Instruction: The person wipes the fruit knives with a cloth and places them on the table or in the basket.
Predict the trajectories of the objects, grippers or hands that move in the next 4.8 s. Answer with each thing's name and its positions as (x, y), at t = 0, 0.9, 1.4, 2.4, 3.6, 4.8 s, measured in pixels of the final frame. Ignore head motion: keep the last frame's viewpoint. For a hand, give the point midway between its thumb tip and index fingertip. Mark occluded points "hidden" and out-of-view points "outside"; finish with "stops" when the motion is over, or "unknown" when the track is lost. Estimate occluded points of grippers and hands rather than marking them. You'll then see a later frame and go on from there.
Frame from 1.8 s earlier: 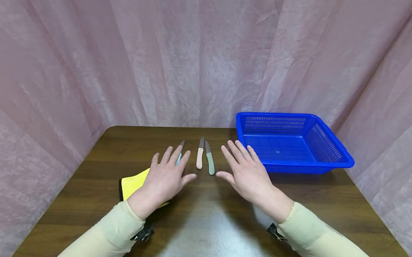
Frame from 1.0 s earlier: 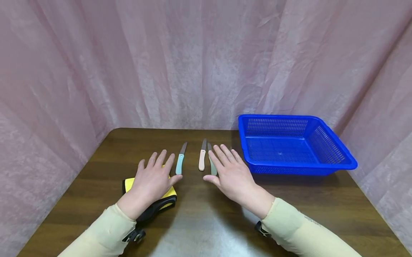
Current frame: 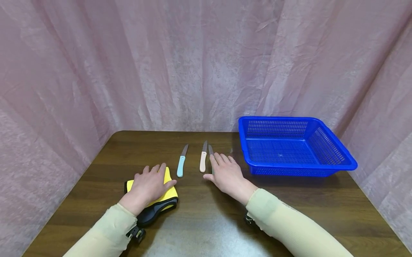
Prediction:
yellow cloth with black trim: (154, 196) (152, 194) (148, 196) (140, 194) (167, 173) (191, 166)
green-handled fruit knife: (212, 155) (213, 159) (212, 160) (216, 164) (220, 167) (220, 163)
left hand: (168, 172) (165, 181) (166, 184) (159, 184) (189, 162) (209, 162)
right hand: (206, 165) (212, 166) (216, 164) (217, 166) (224, 170) (224, 167)

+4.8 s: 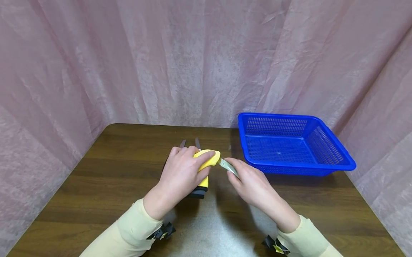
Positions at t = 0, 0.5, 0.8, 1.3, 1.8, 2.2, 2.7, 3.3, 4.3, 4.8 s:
yellow cloth with black trim: (201, 171) (203, 175) (203, 177) (201, 175) (196, 171) (193, 168) (188, 166) (189, 165) (199, 171) (201, 175)
left hand: (209, 160) (212, 163) (213, 165) (210, 163) (205, 159) (203, 158) (196, 154) (196, 152) (208, 159) (212, 162)

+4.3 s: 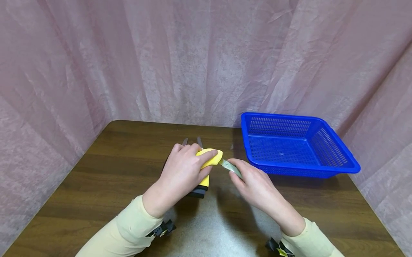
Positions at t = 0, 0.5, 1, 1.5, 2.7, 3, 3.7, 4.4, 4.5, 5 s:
yellow cloth with black trim: (202, 171) (204, 174) (202, 174) (199, 170) (190, 165) stops
left hand: (211, 159) (214, 162) (212, 162) (208, 159) (198, 153) (196, 151) stops

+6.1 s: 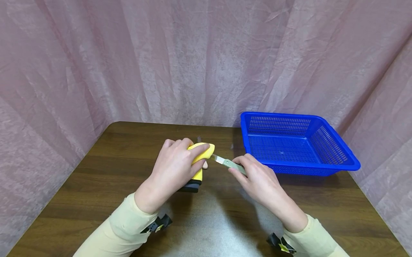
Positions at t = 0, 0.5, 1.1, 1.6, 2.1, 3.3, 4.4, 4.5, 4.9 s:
yellow cloth with black trim: (196, 165) (201, 171) (204, 174) (203, 174) (199, 171) (192, 164) (194, 163) (195, 164) (201, 169)
left hand: (204, 154) (211, 160) (213, 163) (212, 163) (208, 160) (201, 153) (203, 151) (205, 153) (210, 157)

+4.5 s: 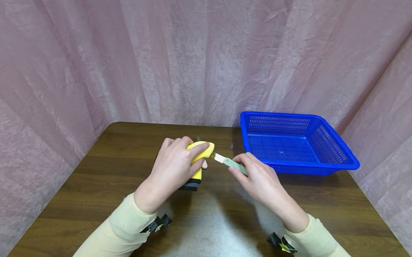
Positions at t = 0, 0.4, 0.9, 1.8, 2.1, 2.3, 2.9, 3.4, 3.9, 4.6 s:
yellow cloth with black trim: (195, 163) (201, 168) (204, 173) (202, 173) (200, 171) (199, 169) (194, 165) (191, 163) (189, 160) (187, 164)
green-handled fruit knife: (227, 161) (226, 161) (227, 162) (226, 162) (226, 162) (226, 162) (227, 161) (228, 161) (232, 158) (253, 148)
left hand: (205, 153) (209, 157) (213, 161) (212, 161) (210, 159) (208, 157) (205, 154) (199, 150) (195, 147) (193, 152)
right hand: (229, 167) (228, 167) (228, 167) (228, 167) (228, 167) (229, 167) (230, 166) (230, 166) (235, 163) (255, 153)

